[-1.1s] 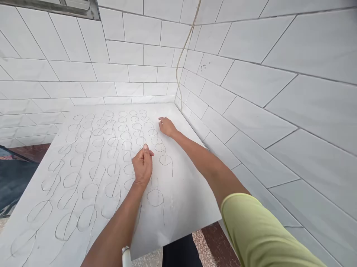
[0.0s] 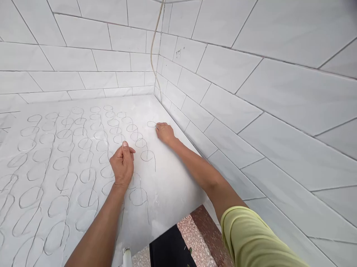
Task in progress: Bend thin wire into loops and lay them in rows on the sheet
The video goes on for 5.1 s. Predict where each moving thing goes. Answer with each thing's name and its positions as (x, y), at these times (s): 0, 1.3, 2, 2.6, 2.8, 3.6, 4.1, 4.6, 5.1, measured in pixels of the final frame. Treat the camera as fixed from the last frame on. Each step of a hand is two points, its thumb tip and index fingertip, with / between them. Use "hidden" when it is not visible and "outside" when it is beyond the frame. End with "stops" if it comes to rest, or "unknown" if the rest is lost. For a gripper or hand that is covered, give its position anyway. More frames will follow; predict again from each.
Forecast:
thin wire loop: (152, 124) (161, 129) (148, 144) (141, 145) (140, 145) (136, 148) (132, 146) (132, 149) (133, 152)
left hand: (127, 144)/(135, 154) (134, 143)/(140, 153) (134, 143)/(132, 142) (129, 144)/(131, 143) (126, 143)/(129, 142) (129, 143)/(132, 142) (127, 141)/(130, 140) (128, 142)/(131, 142) (129, 144)/(132, 145)
right hand: (157, 129)/(156, 129) (175, 138)/(172, 136) (154, 145)/(154, 146) (145, 156)/(147, 155) (146, 156)/(145, 151) (142, 155)/(139, 153) (143, 162)/(135, 151) (145, 166)/(135, 154) (146, 167)/(136, 162)

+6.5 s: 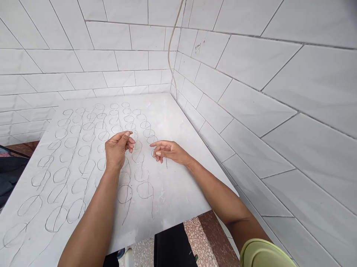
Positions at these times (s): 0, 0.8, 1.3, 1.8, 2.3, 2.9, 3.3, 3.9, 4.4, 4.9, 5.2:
thin wire loop: (139, 139) (146, 142) (146, 140) (151, 140) (152, 140) (152, 142) (152, 142) (153, 138) (151, 142) (154, 143) (154, 143)
left hand: (130, 133)/(133, 134) (139, 138)/(141, 139) (137, 136)/(140, 137) (142, 140)/(145, 141) (143, 140)/(146, 141) (146, 141)/(149, 142) (146, 141)/(149, 143) (143, 138)/(146, 139) (146, 140)/(149, 141) (151, 142)/(153, 144) (150, 143)/(153, 143)
right hand: (157, 153)/(150, 147) (159, 148)/(154, 153) (157, 142)/(156, 146) (162, 146)/(156, 143) (162, 143)/(160, 137) (156, 149)/(157, 153) (157, 151)/(158, 159) (166, 137)/(163, 140) (162, 148)/(155, 147) (162, 149)/(157, 152) (160, 149)/(155, 153)

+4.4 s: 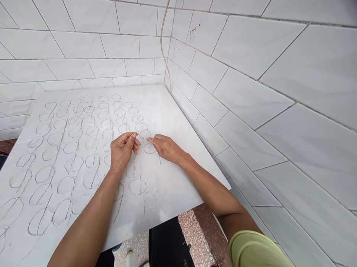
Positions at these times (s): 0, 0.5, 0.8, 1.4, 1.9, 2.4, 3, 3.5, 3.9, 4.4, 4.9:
thin wire loop: (142, 136) (145, 138) (146, 138) (144, 136) (145, 136) (147, 141) (150, 144) (151, 146) (152, 146) (154, 143) (156, 140)
left hand: (136, 135)/(139, 136) (141, 137)/(144, 139) (140, 138)/(144, 138) (136, 134)/(139, 135) (139, 134)/(142, 135) (147, 141)/(147, 141) (152, 152)/(153, 153) (152, 146)/(155, 154) (154, 144)/(158, 154) (153, 149)/(155, 152) (153, 145)/(154, 148)
right hand: (154, 142)/(147, 142) (153, 144)/(149, 147) (152, 144)/(147, 148) (152, 140)/(153, 148) (151, 134)/(150, 145) (149, 136)/(148, 142) (153, 140)/(148, 138) (152, 141)/(150, 145) (152, 140)/(150, 146) (156, 137)/(151, 138) (157, 134)/(153, 133)

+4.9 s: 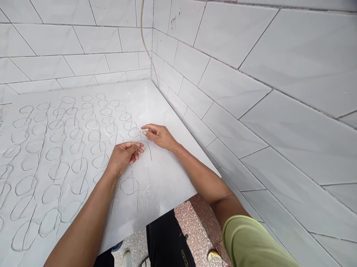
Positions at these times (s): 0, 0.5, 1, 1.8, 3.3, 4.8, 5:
thin wire loop: (143, 138) (137, 142) (139, 136) (146, 94) stops
thin wire loop: (120, 109) (120, 109) (120, 109) (120, 109) (123, 108) (130, 144) (129, 146)
left hand: (141, 144)/(143, 146) (136, 140)/(138, 142) (131, 138)/(134, 140) (130, 139)/(133, 141) (130, 142)/(134, 142) (122, 135)/(126, 144) (121, 135)/(126, 143)
right hand: (144, 132)/(141, 131) (139, 143)/(142, 147) (144, 135)/(145, 139) (153, 94)/(153, 92) (126, 107)/(127, 106) (140, 142)/(136, 145) (138, 144)/(134, 148)

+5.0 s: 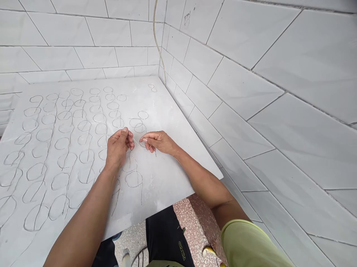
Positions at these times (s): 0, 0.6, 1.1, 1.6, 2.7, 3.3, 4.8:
thin wire loop: (136, 139) (147, 134) (144, 138) (144, 140) (149, 140) stops
left hand: (129, 128)/(132, 136) (146, 137)/(148, 139) (143, 137)/(142, 134) (142, 139)/(143, 138) (147, 152)/(152, 155) (145, 146)/(147, 150) (145, 148)/(152, 145)
right hand: (145, 139)/(140, 142) (150, 129)/(145, 131) (147, 133)/(144, 136) (146, 135)/(144, 138) (148, 132)/(153, 142) (147, 133)/(148, 137) (151, 136)/(144, 136)

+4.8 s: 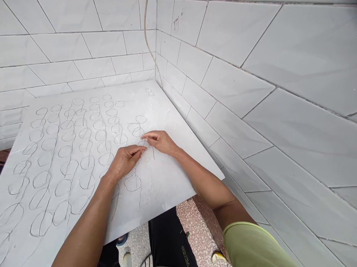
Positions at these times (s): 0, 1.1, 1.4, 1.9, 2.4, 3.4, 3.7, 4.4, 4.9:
thin wire loop: (143, 143) (141, 145) (143, 143) (144, 143) (141, 144) (136, 144) (137, 144) (136, 144) (141, 140)
left hand: (142, 153)/(149, 149) (140, 145)/(141, 146) (140, 147)/(143, 146) (140, 146)/(140, 145) (137, 147)/(140, 142) (130, 139)/(133, 140) (134, 144)/(134, 145) (132, 145)/(131, 145) (133, 150)/(136, 143)
right hand: (147, 140)/(141, 140) (142, 140)/(143, 144) (144, 138)/(146, 143) (146, 139)/(150, 143) (144, 146)/(150, 150) (138, 149)/(140, 150) (140, 146)/(144, 147) (142, 138)/(143, 146) (144, 132)/(147, 141)

